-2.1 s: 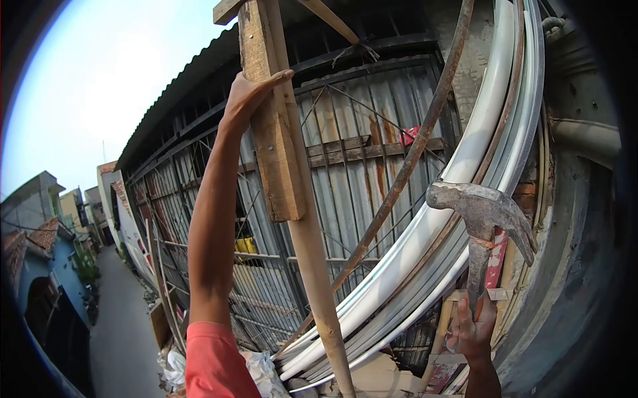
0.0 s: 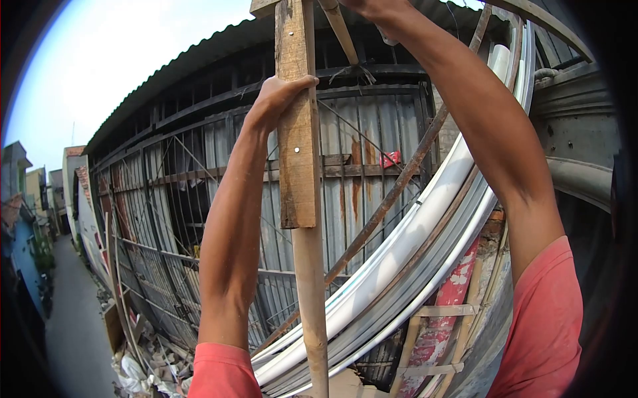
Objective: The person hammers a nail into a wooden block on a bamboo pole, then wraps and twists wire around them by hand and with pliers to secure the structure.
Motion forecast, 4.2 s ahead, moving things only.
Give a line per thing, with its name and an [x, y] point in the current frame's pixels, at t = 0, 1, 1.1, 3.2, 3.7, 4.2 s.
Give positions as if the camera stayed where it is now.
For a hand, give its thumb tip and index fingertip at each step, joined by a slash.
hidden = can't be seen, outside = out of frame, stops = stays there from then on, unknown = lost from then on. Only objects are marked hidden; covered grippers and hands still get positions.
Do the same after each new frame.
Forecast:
claw hammer with orange and black handle: [387, 37] [442, 345] [440, 360] hidden hidden hidden
left hand: [316, 84]/[304, 90] [304, 72]/[287, 83] [287, 78]/[281, 92] unknown
right hand: outside [439, 367]/[441, 372] [442, 381]/[439, 381] unknown

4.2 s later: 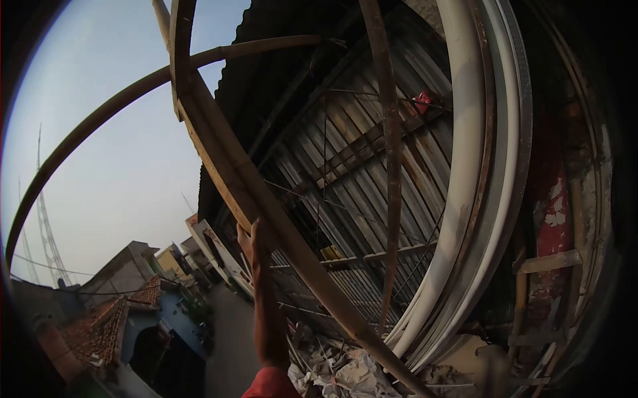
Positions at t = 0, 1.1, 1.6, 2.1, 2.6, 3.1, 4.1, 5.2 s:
claw hammer with orange and black handle: hidden [472, 382] outside outside hidden outside outside outside
right hand: outside/[485, 394] outside unknown

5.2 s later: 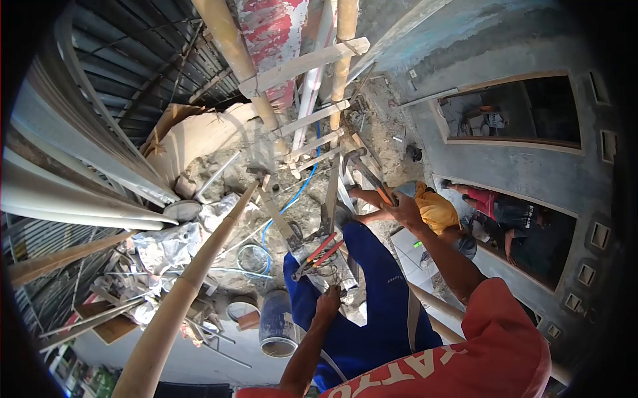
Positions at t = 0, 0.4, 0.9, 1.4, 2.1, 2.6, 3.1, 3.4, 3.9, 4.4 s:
claw hammer with orange and black handle: [373, 179] [302, 91] [277, 74] hidden hidden hidden hidden hidden hidden hidden
bundle of thin tie wire: [332, 288] [326, 293] [324, 290] [313, 289] [297, 288] [288, 277] [289, 286] [291, 291] [282, 303] [300, 292]
right hand: [382, 204]/[392, 198] [338, 103]/[339, 86] [317, 61]/[311, 45] unknown

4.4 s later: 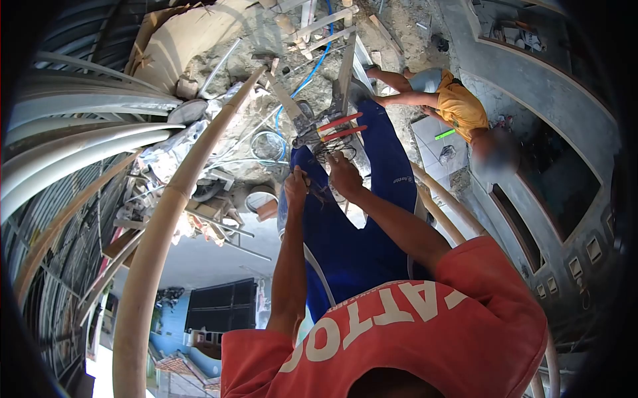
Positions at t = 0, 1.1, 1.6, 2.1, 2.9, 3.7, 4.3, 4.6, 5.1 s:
bundle of thin tie wire: [309, 181] [273, 253] [183, 377] [223, 383] [222, 370] [205, 365] outside outside outside
left hand: [294, 165]/[305, 176] [270, 275]/[303, 263] [202, 395]/[246, 355] [200, 375]/[236, 350] [206, 394]/[235, 383] outside/[222, 390] outside outside outside
right hand: [330, 171]/[326, 161] [323, 300]/[300, 254] outside/[247, 366] unknown

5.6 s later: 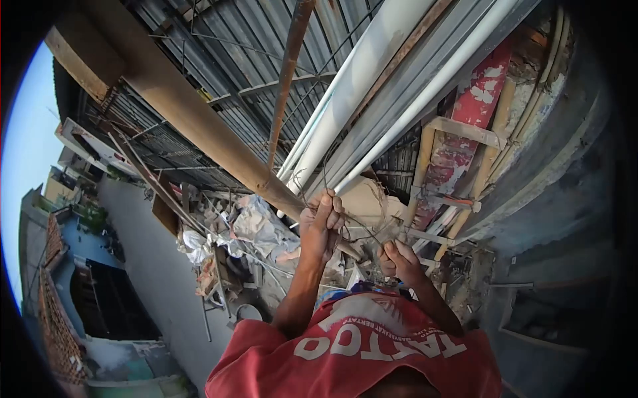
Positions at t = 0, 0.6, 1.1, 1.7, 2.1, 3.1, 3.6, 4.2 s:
bundle of thin tie wire: [336, 209] [339, 214] [350, 222] [350, 217] [345, 220] [351, 229] stops
left hand: [326, 198]/[335, 195] [329, 198]/[335, 192] [340, 208]/[346, 206] [346, 207]/[356, 207] [335, 206]/[342, 205] [332, 210]/[345, 211] [341, 206]/[349, 209] [342, 211]/[348, 213]
right hand: [390, 242]/[383, 256] [405, 237]/[387, 241] [434, 223]/[412, 231] [443, 206]/[420, 209] [424, 217]/[406, 211] [390, 250]/[386, 249] [395, 252]/[398, 235] [413, 236]/[416, 220]

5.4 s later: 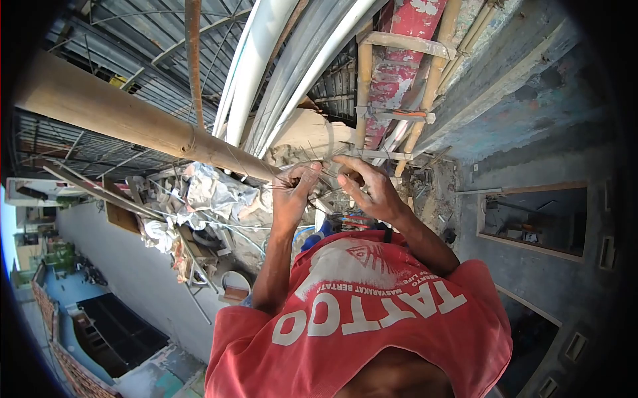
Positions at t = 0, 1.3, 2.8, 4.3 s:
bundle of thin tie wire: [311, 171] [315, 168] [321, 179] [327, 193]
left hand: [316, 165]/[324, 169] [324, 168]/[329, 184] [322, 182]/[321, 182] [326, 194]/[321, 203]
right hand: [340, 179]/[336, 161] [343, 187]/[334, 170] [331, 186]/[326, 181] [338, 196]/[335, 193]

